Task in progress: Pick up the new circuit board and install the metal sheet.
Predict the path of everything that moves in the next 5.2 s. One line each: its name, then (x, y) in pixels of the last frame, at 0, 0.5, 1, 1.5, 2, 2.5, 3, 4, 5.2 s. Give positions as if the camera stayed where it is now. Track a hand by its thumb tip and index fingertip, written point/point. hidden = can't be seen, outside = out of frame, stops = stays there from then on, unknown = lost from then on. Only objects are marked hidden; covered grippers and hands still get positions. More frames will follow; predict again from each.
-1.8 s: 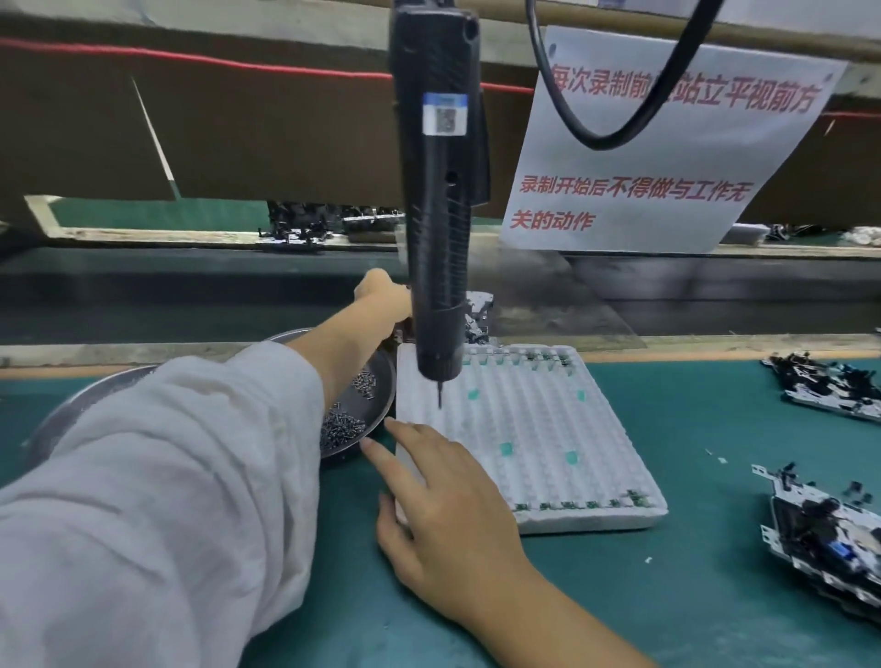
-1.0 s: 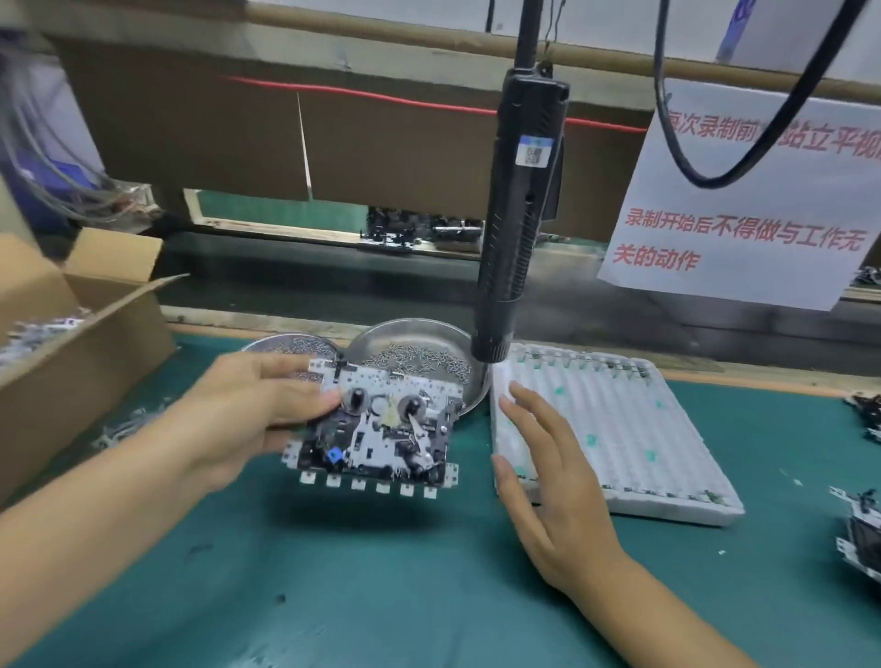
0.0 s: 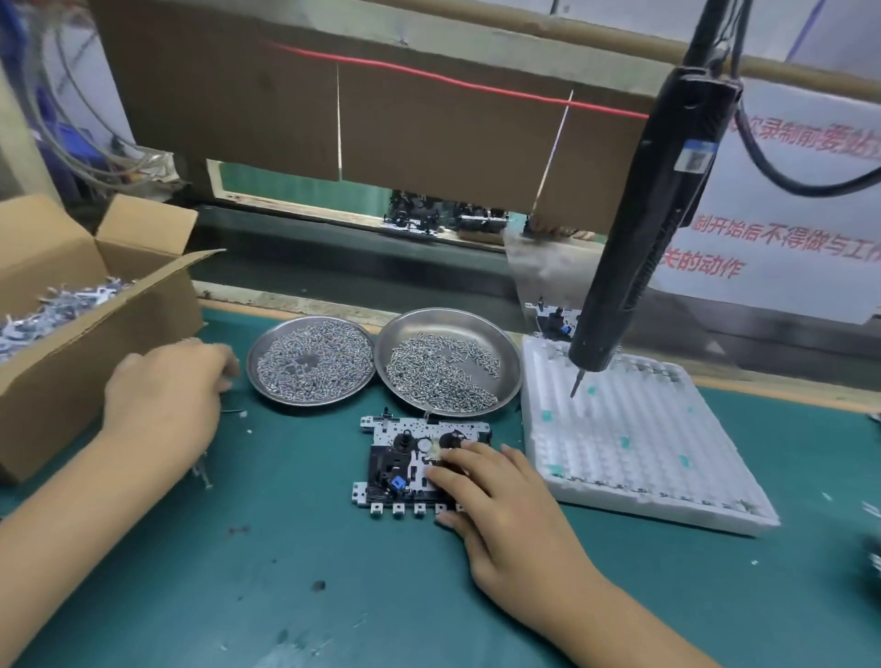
thin silver metal lever: hidden hidden (443, 450) (440, 461) (436, 469) (434, 474) (448, 461) (449, 462) (462, 462)
left hand: (199, 373)/(231, 367) (453, 462)/(478, 435) (432, 451)/(443, 440) (429, 472)/(435, 459) (433, 477)/(437, 447) (427, 477)/(438, 452) (377, 380)/(385, 370) (324, 356)/(331, 350) (398, 390)/(397, 371)
right hand: (440, 514)/(433, 472) (455, 451)/(439, 445) (458, 451)/(449, 433) (453, 458)/(443, 438) (451, 471)/(437, 454) (449, 483)/(444, 479) (468, 459)/(448, 442) (463, 466)/(443, 448) (466, 371)/(461, 366)

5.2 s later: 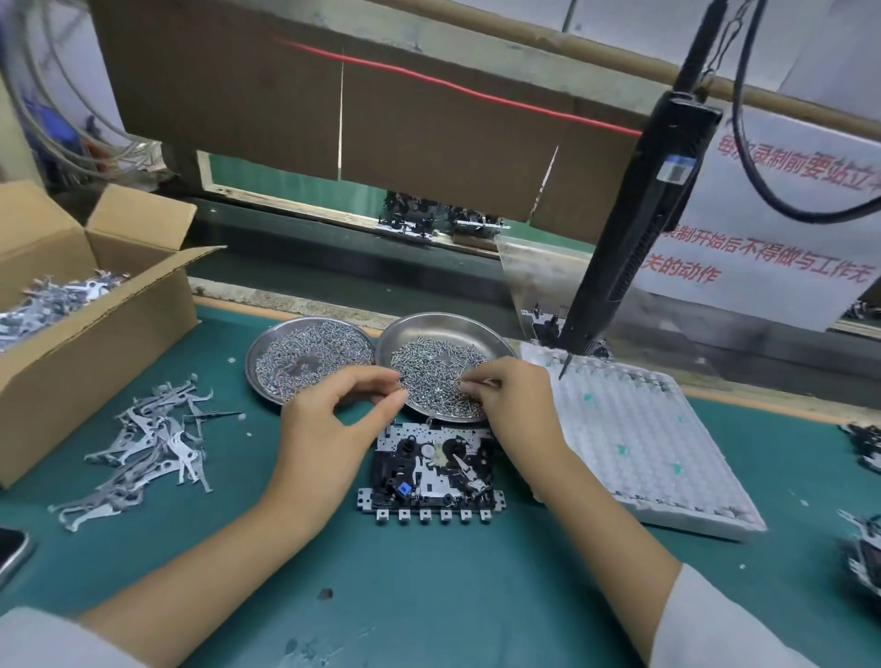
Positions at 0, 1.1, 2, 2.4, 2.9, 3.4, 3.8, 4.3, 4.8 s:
tiny green circuit piece: hidden hidden hidden hidden hidden hidden (665, 383) (467, 432) (465, 443)
left hand: (403, 399)/(403, 379) (446, 433)/(436, 404) (436, 430)/(434, 408) (431, 422)/(438, 399) (422, 414)/(432, 397) (423, 415)/(427, 400) (427, 420)/(433, 397) (451, 434)/(462, 415) (454, 450)/(463, 432)
right hand: (465, 380)/(460, 374) (447, 427)/(442, 421) (452, 426)/(438, 409) (441, 425)/(428, 407) (678, 397)/(657, 385) (684, 387)/(655, 379) (692, 387)/(673, 388) (473, 453)/(473, 430) (469, 453)/(465, 432)

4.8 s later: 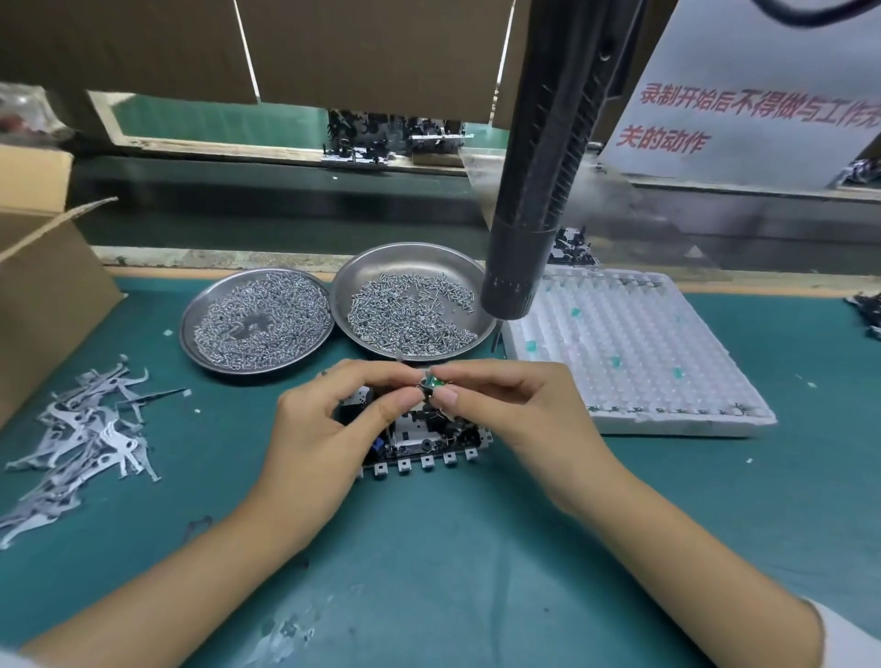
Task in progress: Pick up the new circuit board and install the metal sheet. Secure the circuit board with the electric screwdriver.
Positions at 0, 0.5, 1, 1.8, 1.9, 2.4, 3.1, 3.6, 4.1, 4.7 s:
black electric screwdriver: (557, 117) (557, 117) (557, 117) (557, 117) (557, 117) (557, 117) (550, 56) (470, 165) (484, 138) (471, 178)
tiny green circuit piece: (431, 384) (429, 389) (415, 412) (404, 428) (402, 434) (415, 438) (415, 437) (418, 443) (416, 433) (412, 436)
left hand: (419, 394)/(427, 372) (428, 395)/(427, 370) (429, 415)/(415, 362) (406, 456)/(416, 408) (409, 458)/(416, 410) (418, 456)/(424, 424) (422, 453)/(432, 425) (419, 458)/(428, 426) (422, 450)/(432, 425) (421, 453)/(421, 419)
right hand: (437, 394)/(430, 372) (434, 400)/(421, 371) (421, 419)/(411, 404) (412, 446)/(400, 428) (410, 446)/(401, 429) (486, 350)/(482, 318) (489, 161)/(569, 37) (402, 208)/(453, 206) (449, 168)/(451, 211) (396, 224)/(447, 235)

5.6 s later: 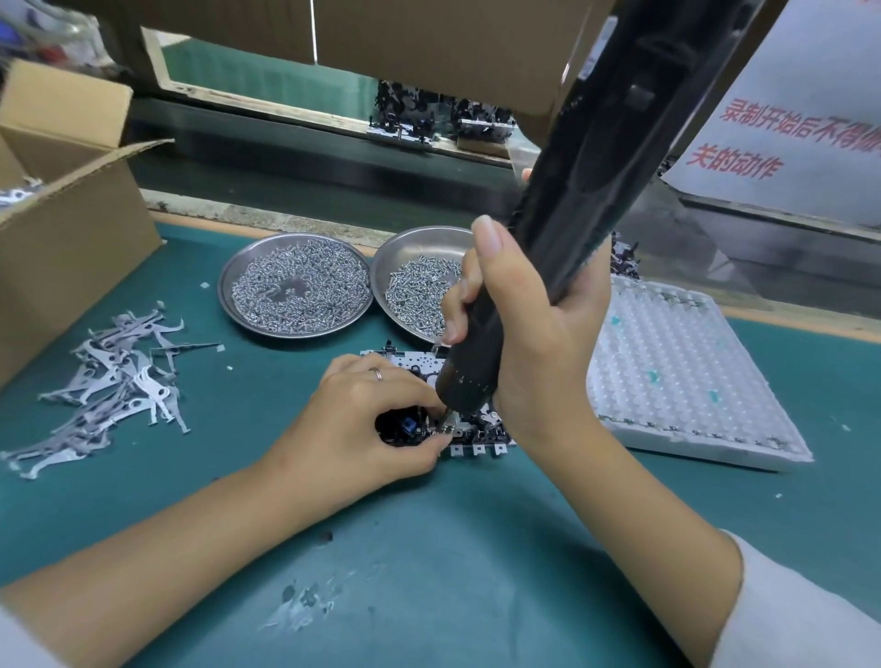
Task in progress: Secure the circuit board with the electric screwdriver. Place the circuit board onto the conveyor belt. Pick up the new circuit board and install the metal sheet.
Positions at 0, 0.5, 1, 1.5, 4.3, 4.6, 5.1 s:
black and silver mechanism board: hidden hidden hidden hidden (529, 150) (438, 293) (407, 437)
black electric screwdriver: (585, 186) (585, 195) (585, 184) (633, 146) (705, 91) stops
left hand: (455, 437)/(448, 415) (449, 441)/(443, 418) (449, 442)/(459, 414) (460, 434)/(462, 396) (528, 132)/(517, 127) (395, 249)/(368, 209) (309, 358)/(300, 359)
right hand: (471, 230)/(514, 240) (466, 240)/(506, 248) (483, 230)/(524, 241) (593, 255)/(634, 220) (526, 383)/(533, 326) (554, 358)/(564, 317) (425, 501)/(410, 445)

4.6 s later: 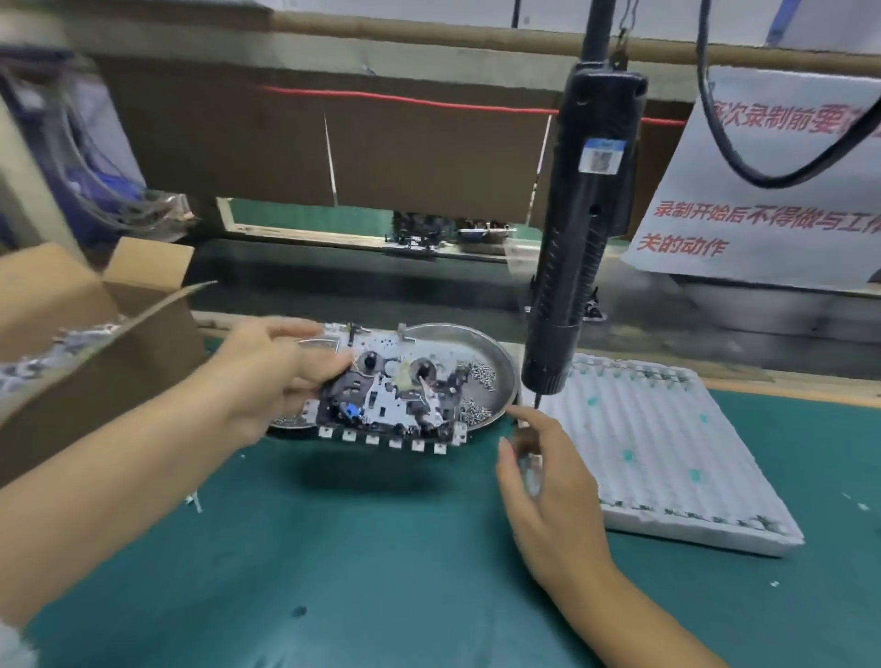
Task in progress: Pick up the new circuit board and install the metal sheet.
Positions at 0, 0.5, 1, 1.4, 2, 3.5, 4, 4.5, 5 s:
black and silver mechanism board: (394, 390) (364, 523) (368, 509) stops
thin silver metal lever: hidden hidden hidden (390, 479) (385, 507) (385, 521) (404, 498) stops
left hand: (352, 358)/(332, 328) (285, 453)/(278, 455) (182, 413)/(191, 413) (387, 486)/(384, 483) (373, 499)/(369, 480) (375, 522)/(375, 489) (373, 522)/(380, 481) (352, 450)/(359, 442) (303, 404)/(312, 398)
right hand: (499, 443)/(502, 405) (374, 587)/(368, 532) (386, 558)/(377, 516) (392, 480)/(381, 447) (401, 504)/(389, 493) (399, 524)/(396, 518) (405, 504)/(397, 508) (412, 487)/(403, 491) (410, 493)/(401, 500)

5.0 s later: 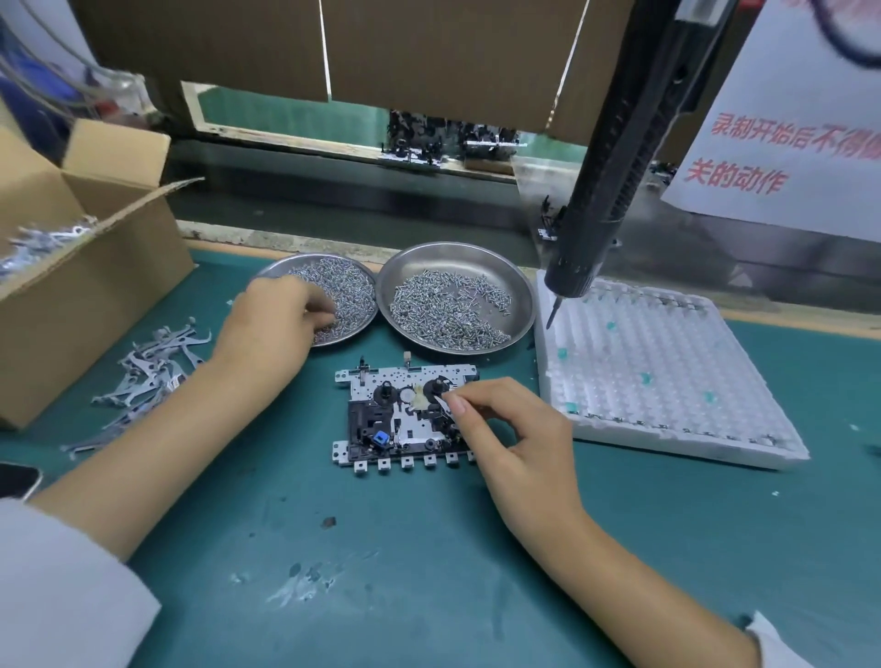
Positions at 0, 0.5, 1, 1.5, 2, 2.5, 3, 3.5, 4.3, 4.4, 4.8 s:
left hand: (324, 313)/(332, 308) (317, 301)/(324, 289) (366, 312)/(371, 295) (389, 327)/(393, 314) (393, 335)/(396, 322) (403, 339)/(402, 323) (411, 345)/(410, 325) (440, 368)/(437, 326) (443, 380)/(454, 351) (430, 366)/(437, 336) (434, 362)/(431, 344)
right hand: (452, 401)/(442, 408) (454, 399)/(444, 406) (478, 334)/(484, 326) (469, 309)/(472, 301) (475, 309)/(475, 296) (486, 303)/(483, 279) (456, 321)/(461, 303) (455, 357)/(450, 333) (479, 375)/(469, 358) (542, 352)/(538, 339) (666, 287)/(645, 284)

